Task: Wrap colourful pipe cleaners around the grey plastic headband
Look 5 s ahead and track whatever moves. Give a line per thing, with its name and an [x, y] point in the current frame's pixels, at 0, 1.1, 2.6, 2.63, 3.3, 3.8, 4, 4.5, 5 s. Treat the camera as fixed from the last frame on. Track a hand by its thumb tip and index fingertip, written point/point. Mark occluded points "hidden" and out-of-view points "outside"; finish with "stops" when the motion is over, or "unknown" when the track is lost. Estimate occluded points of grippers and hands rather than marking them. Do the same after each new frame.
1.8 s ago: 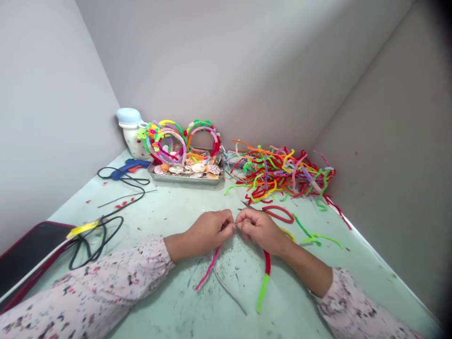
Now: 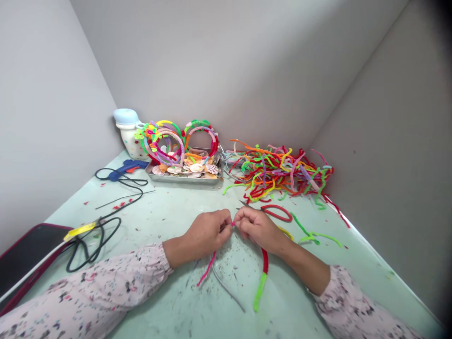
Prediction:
grey headband partly wrapped in green and red: [266, 259] [267, 253] [261, 250] [261, 249] [261, 248] [262, 248] stops
pink pipe cleaner: [213, 257] [218, 243] [202, 247] [202, 247] [203, 252] stops
left hand: [230, 227]/[230, 230] [230, 211]/[233, 219] [238, 219]/[239, 222] [238, 218]/[238, 222] [232, 218]/[234, 224] [233, 218]/[233, 224] [233, 219]/[233, 224] stops
right hand: [239, 224]/[237, 226] [243, 218]/[242, 222] [241, 214]/[240, 215] [241, 215]/[240, 215] [238, 217]/[236, 219] stops

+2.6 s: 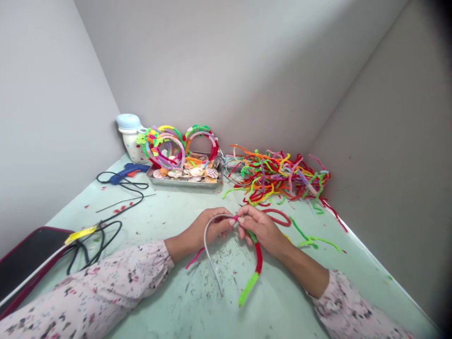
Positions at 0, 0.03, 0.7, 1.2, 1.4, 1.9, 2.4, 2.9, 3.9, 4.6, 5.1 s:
grey headband partly wrapped in green and red: [259, 254] [259, 253] [259, 252] [260, 252] [260, 251] [261, 252] [263, 251] [256, 255] [268, 257] [279, 252] [285, 253]
pink pipe cleaner: [201, 250] [201, 251] [202, 255] [202, 255] [204, 255] [202, 256] [202, 257] [201, 258] [200, 263] [195, 268] [192, 269]
left hand: [236, 223]/[237, 226] [236, 222]/[237, 226] [231, 222]/[232, 228] [232, 222]/[232, 228] [231, 223]/[232, 228] [229, 224]/[231, 229] [229, 224]/[231, 229] [230, 224]/[229, 229] [230, 233]/[230, 238] [232, 240]/[237, 242] [233, 237]/[240, 238]
right hand: [240, 218]/[239, 219] [239, 219]/[239, 219] [237, 221]/[235, 223] [238, 220]/[235, 221] [238, 220]/[235, 222] [237, 222]/[235, 224] [238, 223]/[236, 225] [240, 222]/[236, 224] [236, 226]/[239, 232] [241, 232]/[243, 236] [243, 231]/[246, 236]

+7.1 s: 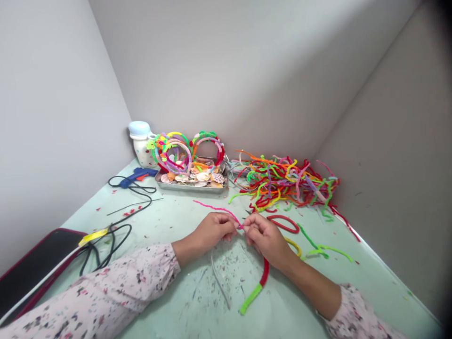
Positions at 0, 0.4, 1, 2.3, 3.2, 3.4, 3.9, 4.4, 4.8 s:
pink pipe cleaner: [220, 210] [219, 215] [221, 215] [222, 231] [221, 243] [220, 235] [220, 243] [220, 240] [221, 236]

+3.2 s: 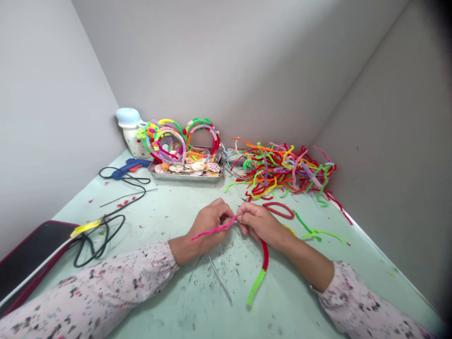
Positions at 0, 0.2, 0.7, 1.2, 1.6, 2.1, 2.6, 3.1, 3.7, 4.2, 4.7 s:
pink pipe cleaner: [215, 230] [215, 222] [215, 230] [214, 227] [216, 223] [217, 237] [221, 249] [227, 256] stops

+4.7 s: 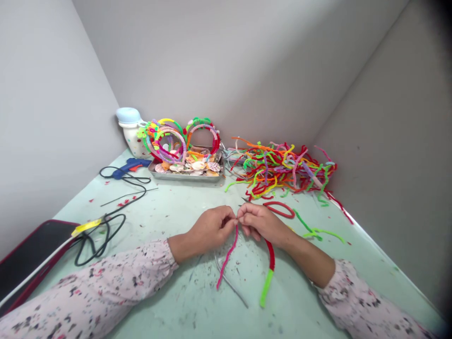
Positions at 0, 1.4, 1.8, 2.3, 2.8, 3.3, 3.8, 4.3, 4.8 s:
grey headband partly wrapped in green and red: [272, 253] [272, 253] [271, 253] [271, 253] [270, 253] [271, 253] [270, 253] [273, 245] [266, 238]
pink pipe cleaner: [229, 254] [225, 250] [223, 253] [220, 253] [220, 252] [220, 252] [222, 249] [233, 223] [236, 206]
left hand: [234, 222]/[234, 226] [233, 224]/[235, 225] [232, 224]/[233, 226] [232, 224]/[233, 225] [232, 223]/[233, 225] [233, 224]/[232, 225] [235, 223]/[233, 227] [242, 219]/[238, 219] [244, 223]/[242, 213]
right hand: [243, 220]/[240, 221] [242, 219]/[240, 220] [241, 219]/[239, 221] [242, 219]/[240, 220] [241, 219]/[239, 220] [241, 219]/[239, 220] [242, 220]/[239, 221] [247, 211]/[245, 213] [246, 207]/[245, 209]

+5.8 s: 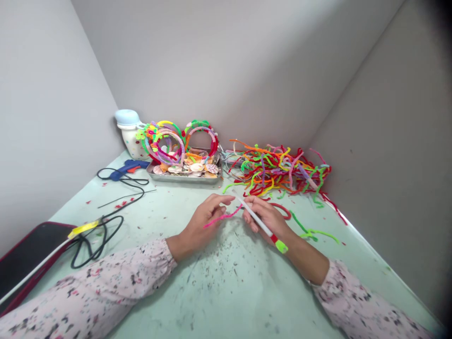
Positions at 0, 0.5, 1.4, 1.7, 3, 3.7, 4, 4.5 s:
grey headband partly wrapped in green and red: [270, 234] [261, 250] [264, 239] [263, 243] stops
pink pipe cleaner: [223, 217] [201, 250] [204, 246] [203, 247] [211, 243] [208, 247] [203, 248] [203, 248]
left hand: [227, 209]/[235, 200] [235, 219]/[235, 223] [230, 214]/[232, 218] [232, 215]/[233, 218] [235, 215]/[237, 219] [234, 217]/[235, 224] [231, 215]/[233, 220] [229, 218]/[231, 222]
right hand: [247, 206]/[246, 206] [238, 214]/[238, 217] [242, 214]/[240, 216] [238, 212]/[238, 216] [242, 211]/[242, 215] [237, 212]/[238, 217] stops

